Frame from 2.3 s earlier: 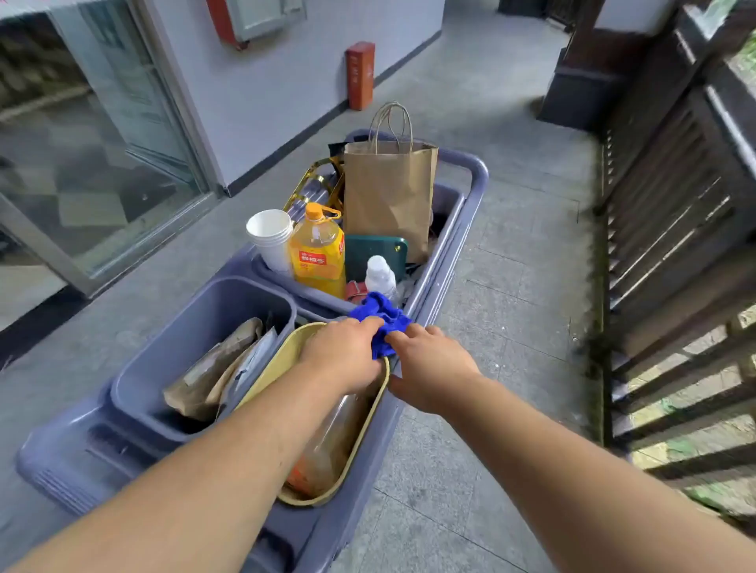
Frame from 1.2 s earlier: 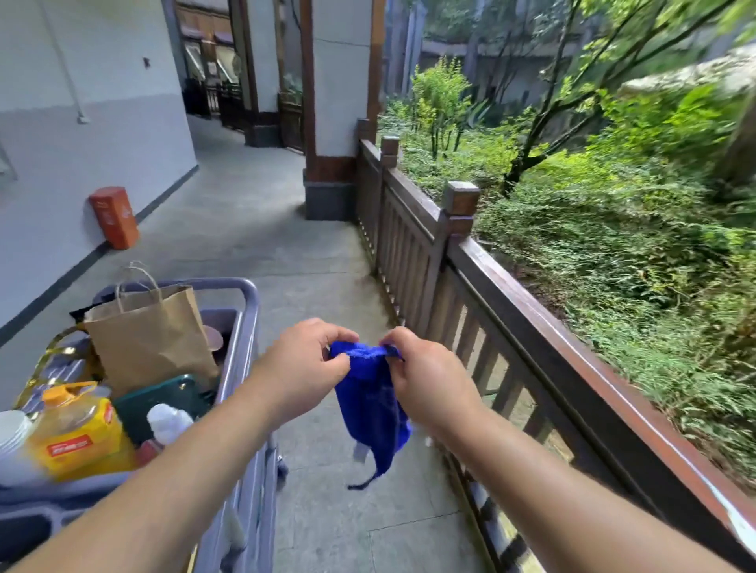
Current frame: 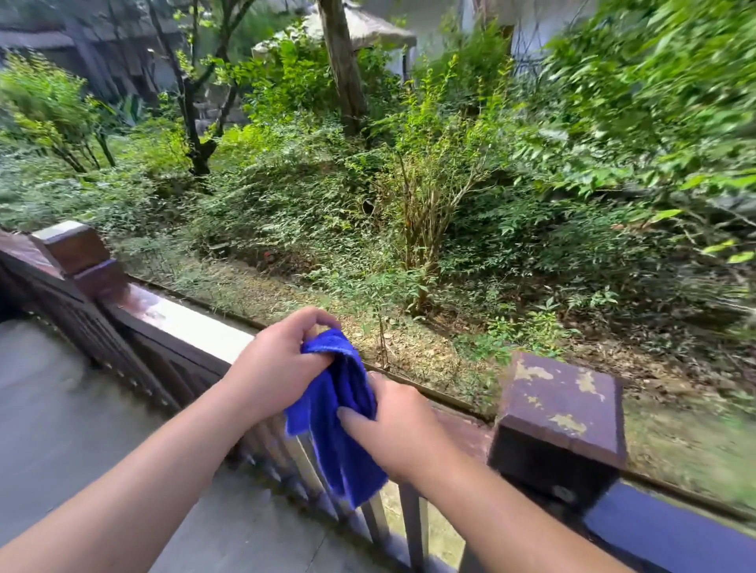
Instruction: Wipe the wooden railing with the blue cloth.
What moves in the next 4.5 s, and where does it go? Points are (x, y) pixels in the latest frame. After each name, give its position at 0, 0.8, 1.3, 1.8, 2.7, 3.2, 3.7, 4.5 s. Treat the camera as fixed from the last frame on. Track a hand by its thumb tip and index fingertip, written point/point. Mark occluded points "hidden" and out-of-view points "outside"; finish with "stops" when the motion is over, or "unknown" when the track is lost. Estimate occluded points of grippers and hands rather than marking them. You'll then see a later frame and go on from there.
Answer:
blue cloth: (334, 416) (419, 449) (451, 431) (405, 412) (281, 380) (285, 378) (266, 374) (181, 334)
left hand: (329, 353)/(339, 331) (401, 388)/(411, 375) (438, 463)/(467, 451) (403, 426)/(395, 432) (279, 375)/(285, 368) (275, 393)/(281, 379) (259, 367)/(265, 370) (176, 332)/(174, 332)
right hand: (342, 413)/(353, 403) (449, 471)/(461, 452) (409, 503)/(441, 443) (387, 453)/(415, 405) (295, 404)/(326, 355) (304, 406)/(332, 360) (286, 399)/(323, 358) (189, 350)/(223, 318)

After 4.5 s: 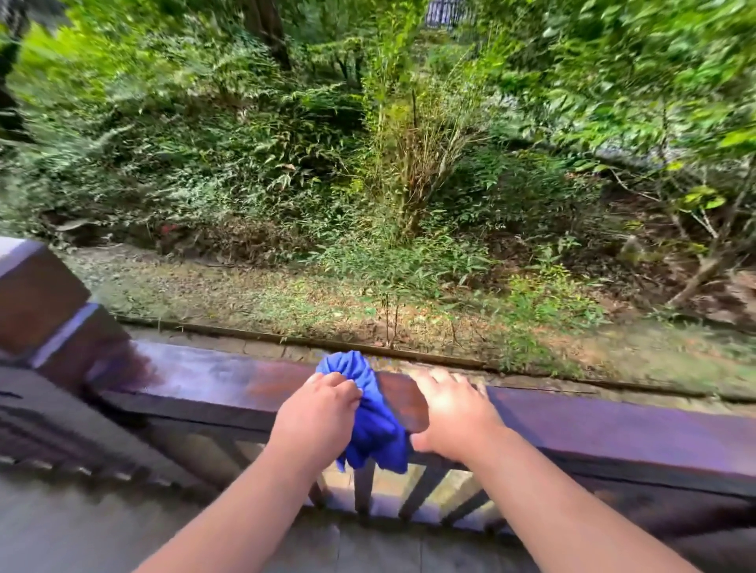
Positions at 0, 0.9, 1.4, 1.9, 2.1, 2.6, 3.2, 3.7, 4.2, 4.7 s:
blue cloth: (369, 413) (365, 412) (238, 401) (148, 382) (152, 379) (115, 375) outside outside outside outside
left hand: (351, 412)/(355, 414) (352, 396)/(355, 394) (220, 388)/(229, 386) (113, 386)/(131, 378) (116, 392)/(131, 369) (82, 379)/(107, 369) outside outside outside outside
right hand: (410, 438)/(415, 367) (409, 434)/(416, 368) (276, 428)/(293, 357) (156, 422)/(191, 347) (144, 427)/(178, 350) (139, 419)/(160, 348) outside outside outside outside

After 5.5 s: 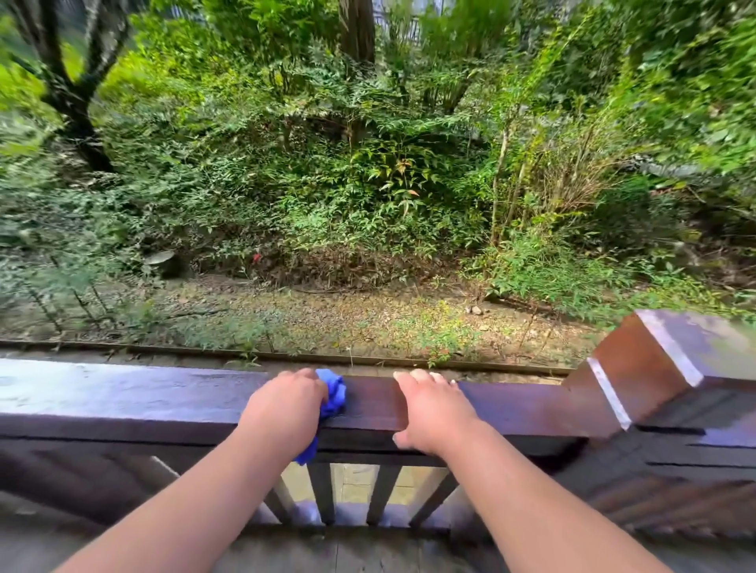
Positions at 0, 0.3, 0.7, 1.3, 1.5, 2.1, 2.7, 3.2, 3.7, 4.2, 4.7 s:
blue cloth: (327, 398) (332, 396) (332, 397) (221, 389) (141, 384) (60, 378) (62, 378) outside outside outside (176, 339)
left hand: (300, 399)/(323, 397) (302, 409)/(321, 402) (304, 406)/(324, 401) (187, 399)/(208, 398) (108, 394)/(128, 393) (15, 393)/(48, 387) (16, 393)/(47, 390) outside outside outside (167, 280)/(159, 277)
right hand: (396, 440)/(399, 374) (399, 440)/(403, 385) (395, 441)/(401, 384) (235, 435)/(254, 352) (158, 427)/(187, 346) (90, 422)/(125, 364) (90, 428)/(130, 369) outside outside outside (214, 355)/(229, 326)

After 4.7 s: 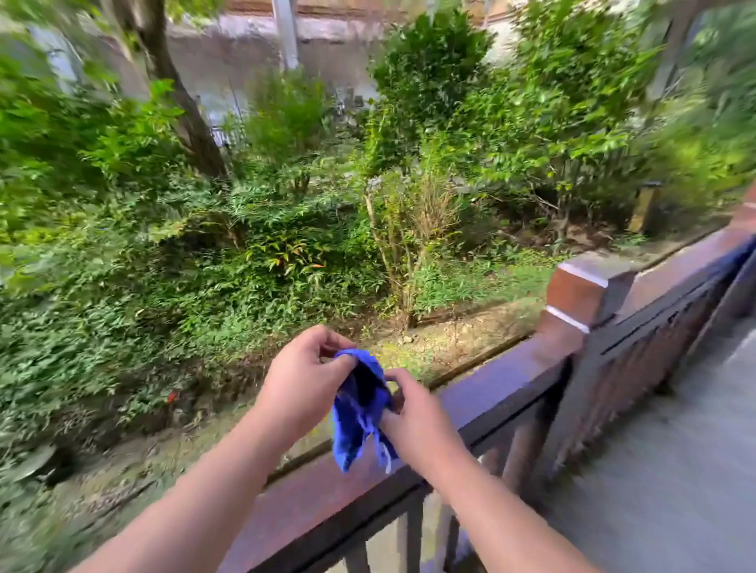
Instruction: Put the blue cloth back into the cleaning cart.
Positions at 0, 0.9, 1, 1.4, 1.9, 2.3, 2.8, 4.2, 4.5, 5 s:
blue cloth: (360, 406) (691, 367) (711, 357) outside outside outside outside outside outside outside
left hand: (348, 360)/(350, 358) (684, 333)/(684, 328) (701, 337)/(698, 330) outside outside outside outside outside outside outside
right hand: (377, 411)/(375, 384) (714, 364)/(714, 361) (732, 357)/(730, 352) outside outside outside outside outside outside outside

